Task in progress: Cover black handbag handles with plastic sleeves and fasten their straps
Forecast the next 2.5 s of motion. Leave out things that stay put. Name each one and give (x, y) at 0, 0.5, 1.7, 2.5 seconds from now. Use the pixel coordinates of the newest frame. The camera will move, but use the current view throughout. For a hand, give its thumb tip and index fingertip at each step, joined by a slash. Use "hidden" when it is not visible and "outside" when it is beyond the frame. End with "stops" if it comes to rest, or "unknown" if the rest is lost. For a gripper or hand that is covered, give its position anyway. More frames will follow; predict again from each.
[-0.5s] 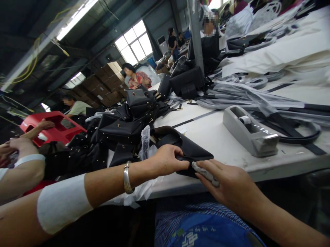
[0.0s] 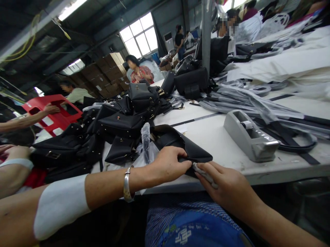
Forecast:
black handbag with wrapped handle: (181, 146) (181, 146) (180, 147) (188, 153)
left hand: (191, 163)/(189, 165) (190, 162)/(189, 164) (188, 165)/(187, 169) (190, 150)/(190, 139)
right hand: (199, 173)/(196, 170) (198, 172)/(196, 171) (196, 175)/(194, 174) (209, 135)/(207, 129)

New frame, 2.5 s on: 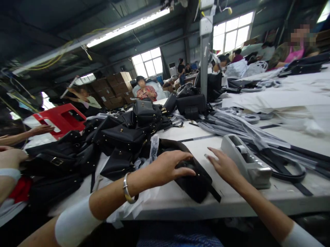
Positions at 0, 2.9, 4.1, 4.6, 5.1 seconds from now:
black handbag with wrapped handle: (187, 172) (186, 146) (186, 146) (184, 157) (180, 175)

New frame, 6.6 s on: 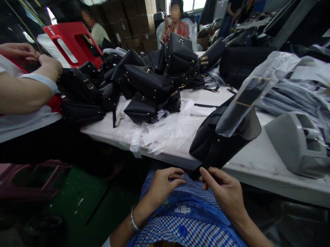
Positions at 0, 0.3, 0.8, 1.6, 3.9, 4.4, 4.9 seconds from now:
black handbag with wrapped handle: (223, 137) (222, 136) (222, 136) (227, 131) hidden hidden (220, 133)
clear plastic sleeve: (180, 180) (182, 181) (185, 182) (201, 162) hidden hidden (201, 153)
left hand: (185, 181)/(186, 173) (187, 182)/(187, 173) (191, 180)/(190, 175) (206, 145)/(204, 143) unknown
right hand: (200, 170)/(201, 180) (199, 169)/(200, 179) (198, 169)/(200, 180) (212, 153)/(208, 152) outside outside (327, 180)/(318, 180)

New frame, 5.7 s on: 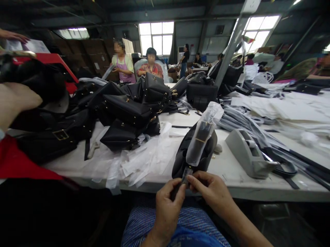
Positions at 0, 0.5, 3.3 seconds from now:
black handbag with wrapped handle: (195, 152) (195, 155) (196, 141)
left hand: (184, 184)/(186, 182) (187, 182)/(190, 193) (177, 172)/(182, 177)
right hand: (187, 176)/(190, 188) (189, 182)/(184, 179) (193, 167)/(186, 175)

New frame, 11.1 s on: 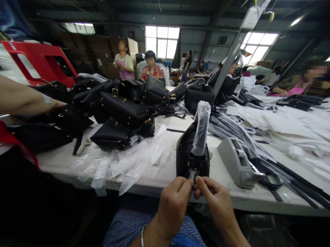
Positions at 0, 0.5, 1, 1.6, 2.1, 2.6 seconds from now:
clear plastic sleeve: (193, 180) (192, 180) (189, 200) (192, 183) stops
left hand: (191, 186)/(195, 187) (193, 190)/(194, 188) (181, 186)/(185, 186) (197, 189)/(193, 187) stops
right hand: (194, 177)/(194, 189) (190, 178)/(192, 189) (196, 175)/(195, 190) (255, 162)/(253, 162) (273, 165)/(265, 168) (248, 187)/(247, 189)

